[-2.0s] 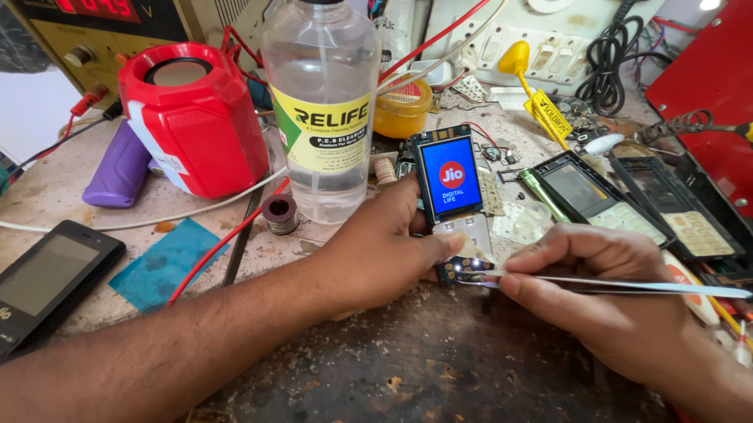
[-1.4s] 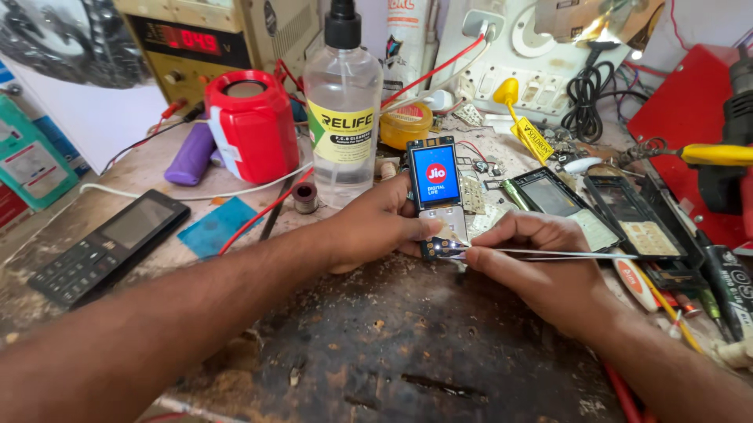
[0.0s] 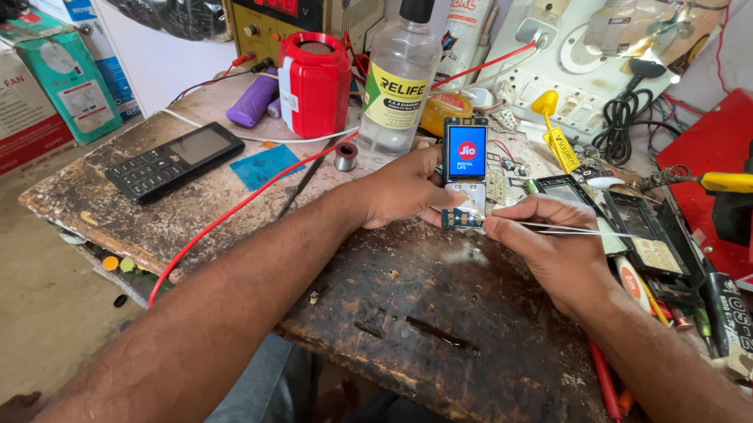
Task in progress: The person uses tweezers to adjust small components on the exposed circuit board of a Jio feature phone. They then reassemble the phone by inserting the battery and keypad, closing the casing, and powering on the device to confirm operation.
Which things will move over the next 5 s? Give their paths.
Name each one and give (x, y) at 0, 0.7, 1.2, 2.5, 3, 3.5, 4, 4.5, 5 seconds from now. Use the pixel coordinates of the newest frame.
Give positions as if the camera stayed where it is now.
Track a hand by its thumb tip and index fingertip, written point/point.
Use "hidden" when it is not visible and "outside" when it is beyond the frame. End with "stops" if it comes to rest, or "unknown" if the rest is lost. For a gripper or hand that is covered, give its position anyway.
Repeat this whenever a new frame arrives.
Jio phone circuit board with lit screen: (465, 176) (458, 160) (449, 158) (484, 137) (497, 138) (502, 124) (494, 97) (480, 103) (477, 110)
metal tweezers: (551, 229) (529, 204) (517, 198) (552, 174) (564, 175) (568, 156) (557, 121) (538, 134) (531, 149)
left hand: (463, 199)/(469, 177) (455, 179)/(462, 160) (446, 175)/(454, 158) (483, 154)/(485, 140) (496, 152)/(498, 142) (501, 137)/(504, 126) (494, 110)/(498, 97) (480, 113)/(483, 105) (476, 120)/(478, 112)
right hand: (492, 227)/(493, 221) (483, 207)/(482, 200) (475, 200)/(472, 194) (506, 178)/(506, 175) (521, 178)/(519, 174) (527, 160)/(524, 158) (519, 125)/(516, 128) (501, 138)/(501, 138) (498, 151)/(498, 150)

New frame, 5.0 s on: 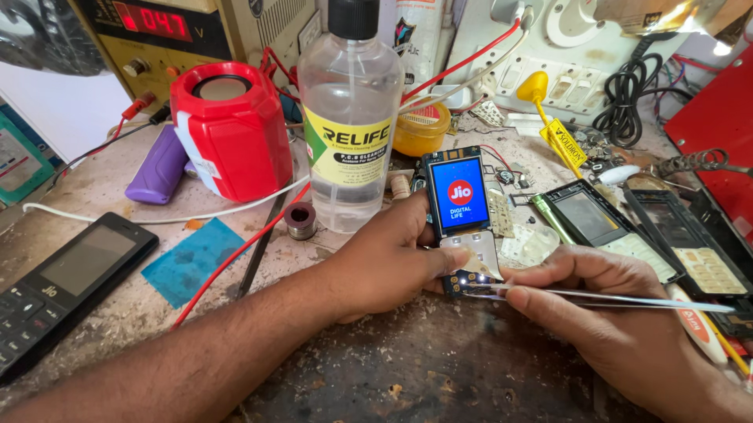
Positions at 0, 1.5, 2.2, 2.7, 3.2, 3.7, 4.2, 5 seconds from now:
Jio phone circuit board with lit screen: (462, 226) (458, 238) (462, 243) (466, 247) (468, 246) stops
metal tweezers: (594, 298) (591, 307) (592, 310) (600, 314) (594, 318) stops
left hand: (465, 255)/(466, 224) (462, 266)/(453, 240) (465, 270)/(459, 242) (471, 278)/(472, 247) (471, 275)/(469, 245) (470, 276)/(468, 248) (472, 278)/(465, 249) (474, 278)/(465, 255)
right hand: (521, 301)/(517, 289) (521, 308)/(518, 291) (515, 311)/(512, 296) (524, 316)/(519, 304) (520, 319)/(520, 302) (516, 318)/(518, 302) (519, 313)/(518, 299) (521, 315)/(524, 305)

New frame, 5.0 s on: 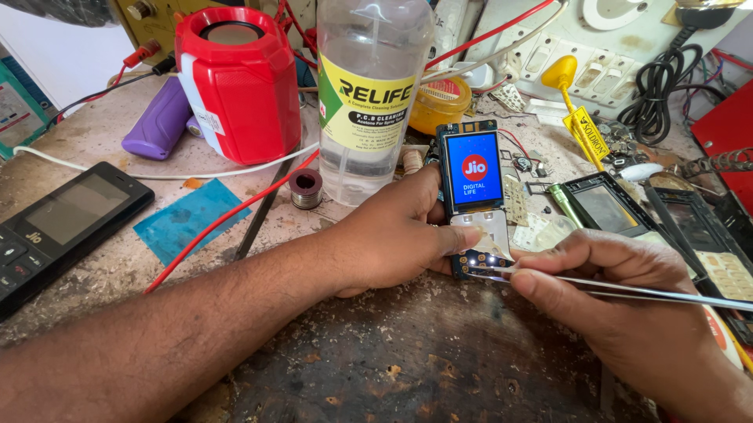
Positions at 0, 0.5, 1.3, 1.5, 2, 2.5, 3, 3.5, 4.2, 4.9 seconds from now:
Jio phone circuit board with lit screen: (475, 202) (485, 209) (474, 206) (475, 205) (483, 207) (483, 206) (483, 208) (482, 210) (495, 194) (497, 206)
metal tweezers: (609, 288) (633, 294) (609, 292) (612, 290) (624, 297) (625, 295) (628, 309) (622, 308) (698, 261) (657, 326)
left hand: (476, 232)/(467, 209) (485, 241)/(479, 210) (475, 239)/(468, 214) (475, 238)/(467, 213) (485, 241)/(479, 213) (484, 241)/(476, 213) (483, 242)/(474, 214) (485, 246)/(478, 211) (499, 226)/(486, 200) (501, 232)/(485, 209)
right hand: (525, 281)/(529, 271) (542, 290)/(539, 280) (532, 288)/(536, 274) (533, 286)/(536, 273) (536, 293)/(539, 281) (537, 290)/(541, 279) (539, 305)/(543, 290) (537, 302)/(541, 287) (670, 240)/(659, 238) (587, 311)/(588, 288)

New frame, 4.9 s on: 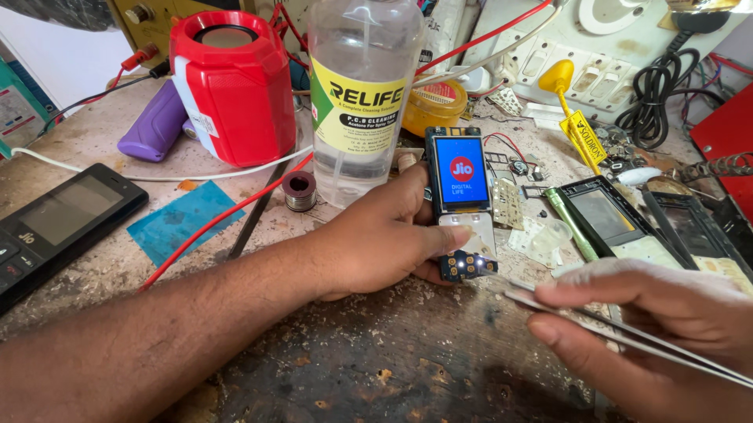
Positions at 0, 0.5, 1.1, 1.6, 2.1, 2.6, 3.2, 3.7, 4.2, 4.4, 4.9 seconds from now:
Jio phone circuit board with lit screen: (462, 206) (464, 208) (461, 195) (467, 155) (474, 138) (494, 140) (494, 141) (496, 136) (494, 137) (494, 137) (488, 141)
metal tweezers: (618, 330) (553, 362) (551, 348) (652, 280) (598, 340) (572, 340) (593, 341) (587, 325) (582, 327) (580, 328) (569, 332)
left hand: (465, 231)/(453, 209) (463, 232)/(460, 200) (458, 222)/(453, 184) (459, 193)/(467, 119) (459, 188)/(466, 97) (480, 189)/(484, 100) (480, 195)/(486, 96) (486, 183)/(492, 94) (482, 184)/(488, 90) (483, 184)/(482, 85) (478, 189)/(478, 90)
right hand: (548, 314)/(551, 290) (513, 365)/(519, 350) (508, 344)/(521, 332) (601, 261)/(588, 239) (557, 316)/(590, 286) (543, 339)/(577, 294) (562, 360)/(568, 306) (555, 347)/(566, 293) (552, 347)/(562, 294) (547, 347)/(559, 295) (535, 352)/(550, 298)

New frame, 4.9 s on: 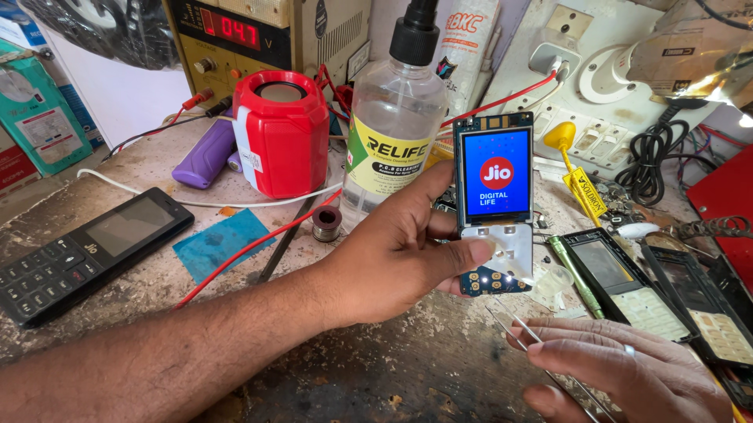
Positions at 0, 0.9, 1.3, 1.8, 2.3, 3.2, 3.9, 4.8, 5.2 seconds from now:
Jio phone circuit board with lit screen: (495, 210) (485, 237) (479, 240) (476, 240) (477, 242) stops
metal tweezers: (555, 368) (566, 358) (541, 382) (536, 383) stops
left hand: (486, 247)/(489, 170) (478, 269)/(481, 202) (473, 270)/(481, 208) (466, 269)/(471, 208) (468, 269)/(473, 213) (474, 274)/(460, 202) (473, 277)/(459, 206) (475, 278)/(460, 205) (475, 274)/(472, 208)
right hand: (529, 384)/(540, 337) (538, 369)/(553, 340) (513, 397)/(518, 365) (517, 396)/(516, 375) (513, 404)/(515, 381) (508, 397)/(509, 373) (509, 405)/(510, 376) stops

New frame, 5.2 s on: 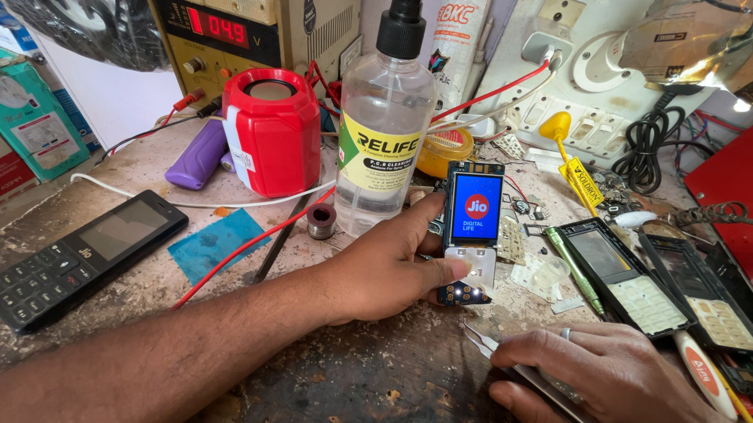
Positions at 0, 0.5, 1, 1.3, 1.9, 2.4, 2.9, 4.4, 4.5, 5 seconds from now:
metal tweezers: (527, 375) (531, 376) (529, 371) (529, 371) (529, 373) (528, 372) (528, 372) (620, 385) (591, 386) (567, 390)
left hand: (466, 268)/(463, 202) (473, 269)/(461, 200) (471, 266)/(457, 198) (470, 267)/(460, 199) (472, 270)/(457, 201) (470, 268)/(462, 204) (470, 269)/(457, 198) (471, 270)/(474, 228) stops
right hand: (505, 400)/(504, 364) (511, 402)/(512, 365) (508, 397)/(508, 363) (508, 397)/(509, 363) (507, 400)/(508, 364) (508, 400)/(506, 363) (507, 399)/(507, 362) (556, 373)/(574, 358) (542, 384)/(557, 364) (529, 389)/(547, 373)

